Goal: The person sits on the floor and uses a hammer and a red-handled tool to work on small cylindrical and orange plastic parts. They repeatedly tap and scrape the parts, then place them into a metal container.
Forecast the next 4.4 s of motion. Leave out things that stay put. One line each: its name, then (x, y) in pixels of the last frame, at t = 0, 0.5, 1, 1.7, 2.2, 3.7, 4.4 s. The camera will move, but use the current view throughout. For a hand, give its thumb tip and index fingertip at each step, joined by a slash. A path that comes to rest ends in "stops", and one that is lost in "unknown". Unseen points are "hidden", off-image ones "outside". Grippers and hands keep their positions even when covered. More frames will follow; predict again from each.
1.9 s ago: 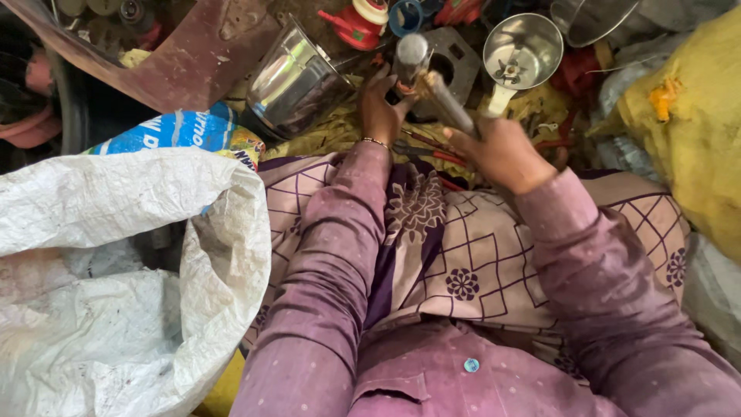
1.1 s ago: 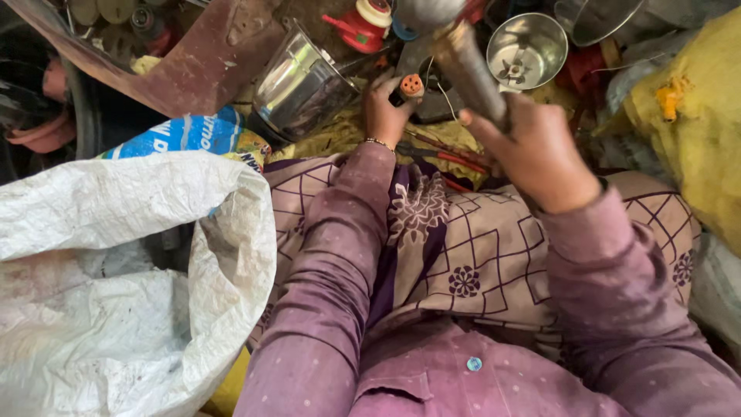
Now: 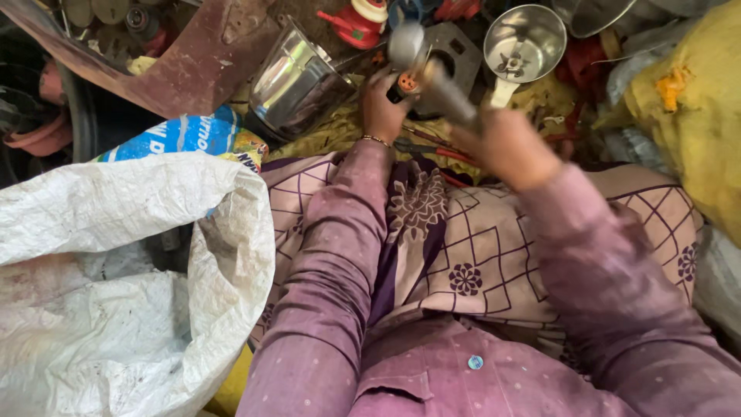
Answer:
hammer with wooden handle: (455, 102) (462, 101) (480, 85) (453, 110) (455, 102) (487, 146) (418, 214)
black and white cylindrical part: (397, 93) (398, 93) (397, 91) (395, 89) (394, 91) (386, 65) (395, 108)
left hand: (419, 91)/(406, 64) (417, 93)/(406, 67) (417, 93)/(400, 68) (419, 92)/(401, 56) (417, 93)/(391, 56) (393, 67)/(380, 51) (396, 95)/(395, 87)
right hand: (451, 130)/(471, 127) (453, 127)/(474, 131) (460, 117)/(483, 110) (443, 126)/(467, 133) (446, 125)/(471, 129) (473, 170)/(484, 149) (396, 198)/(413, 188)

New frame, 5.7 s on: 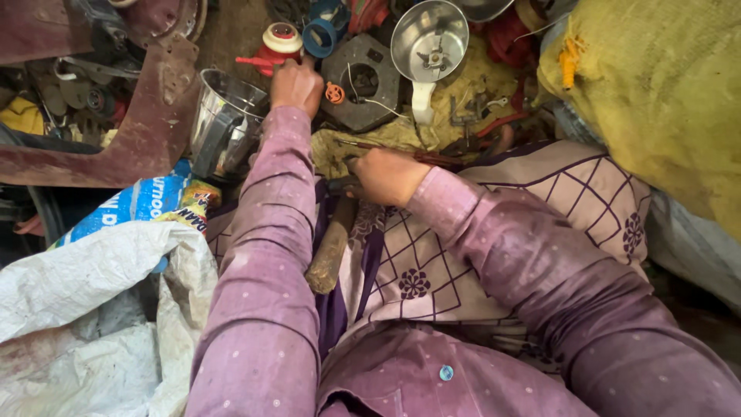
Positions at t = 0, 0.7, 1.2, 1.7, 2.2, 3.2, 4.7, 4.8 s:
blue plastic tap piece: (320, 37) (320, 37) (322, 38) (133, 115) (128, 302) hidden hidden hidden
left hand: (307, 79)/(305, 77) (306, 78)/(305, 75) (332, 52)/(320, 44) (204, 150)/(173, 139) (117, 300)/(81, 296) (504, 129)/(501, 120) (323, 116)/(330, 116) (320, 118)/(325, 122)
right hand: (350, 197)/(363, 177) (349, 197)/(363, 177) (349, 200)/(362, 179) (354, 184)/(362, 161) (366, 190)/(375, 170) (328, 225)/(322, 210) (384, 114)/(393, 96) (382, 121)/(392, 102)

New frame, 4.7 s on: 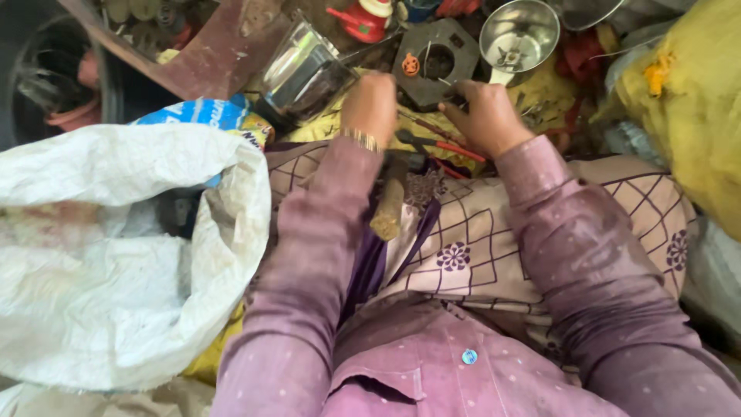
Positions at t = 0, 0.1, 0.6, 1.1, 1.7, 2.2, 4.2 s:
left hand: (381, 96)/(385, 99) (369, 101)/(371, 107) (364, 130)/(358, 123) (364, 121)/(361, 105) (370, 133)/(370, 130) (336, 125)/(338, 125) outside
right hand: (440, 108)/(451, 94) (437, 113)/(449, 98) (418, 135)/(432, 117) (416, 137)/(430, 118) (414, 138)/(426, 117) (414, 141)/(423, 123) (421, 129)/(437, 109)

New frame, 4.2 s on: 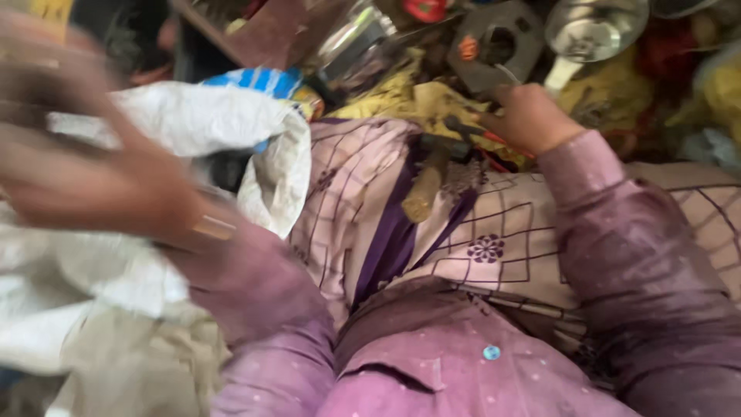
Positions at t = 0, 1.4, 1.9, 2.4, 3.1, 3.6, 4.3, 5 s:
small orange perforated plastic insert: (468, 47) (507, 74) (530, 56) (525, 58) (532, 54) (513, 62) (512, 73) (505, 72)
left hand: (98, 46)/(56, 44) (489, 61)/(512, 63) (504, 68)/(507, 63) (509, 71)/(503, 65) (481, 68)/(485, 58) (489, 53)/(511, 52) (490, 68)/(503, 69) (490, 64)/(511, 69)
right hand: (476, 119)/(497, 99) (498, 89)/(519, 59) (541, 64)/(539, 38) (531, 69)/(534, 42) (523, 75)/(540, 40) (508, 82)/(519, 45) (537, 53)/(515, 62) (497, 77)/(510, 57)

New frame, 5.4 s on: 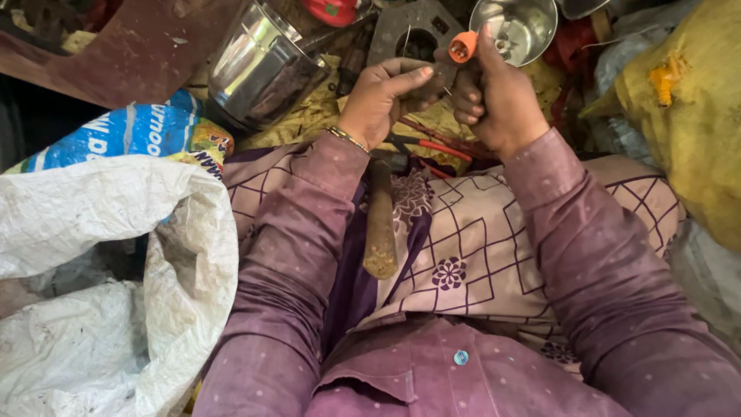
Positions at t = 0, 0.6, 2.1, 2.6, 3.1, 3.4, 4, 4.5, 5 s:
small orange perforated plastic insert: (463, 47) (447, 58) (440, 52) (433, 61) (433, 63) (431, 54) (386, 81) (374, 87) (407, 50)
left hand: (421, 70)/(429, 69) (435, 73)/(437, 58) (400, 52)/(410, 53) (405, 53)/(421, 51) (409, 58)/(422, 59) (407, 62)/(419, 57) (377, 82)/(370, 76) (361, 93)/(354, 90) (327, 76)/(350, 72)
right hand: (489, 30)/(442, 59) (470, 38)/(460, 88) (435, 66)/(450, 32) (428, 79)/(441, 36) (426, 82)/(437, 44) (432, 72)/(433, 33) (394, 99)/(390, 69) (392, 104)/(385, 65) (424, 64)/(408, 23)

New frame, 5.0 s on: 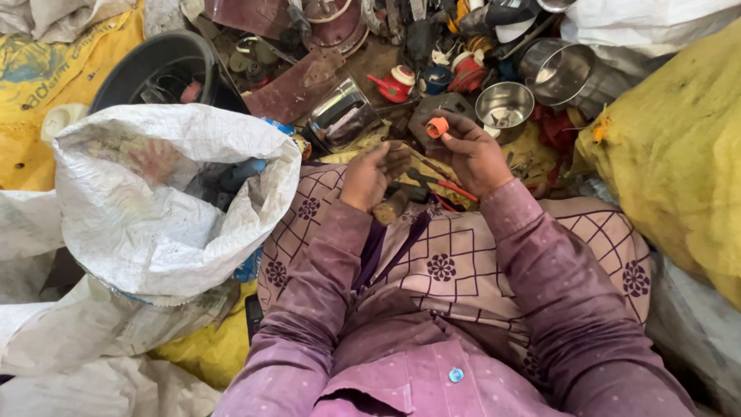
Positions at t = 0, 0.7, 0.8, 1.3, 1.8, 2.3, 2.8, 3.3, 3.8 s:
hammer with wooden handle: (396, 203) (396, 203) (396, 203) (396, 203) (396, 203) (396, 203) (393, 207) (477, 197) (509, 205)
small orange perforated plastic insert: (437, 127) (186, 174) hidden hidden hidden hidden hidden hidden hidden
small steel mixer jar with white handle: (505, 108) (505, 108) (505, 108) (503, 106) (508, 127) (444, 102) (449, 110) stops
left hand: (383, 141)/(399, 144) (166, 154)/(159, 149) (197, 151)/(189, 150) (417, 128)/(421, 133) (443, 153)/(450, 165) (438, 143)/(432, 123) (424, 151)/(421, 111) (438, 137)/(429, 119) (437, 136)/(427, 120)
right hand: (447, 137)/(439, 112) (452, 139)/(450, 134) (455, 140)/(455, 137) (501, 136)/(522, 128) (521, 135)/(524, 134) (474, 136)/(481, 125) (400, 219)/(393, 196) (508, 209)/(497, 194) (508, 202)/(512, 199)

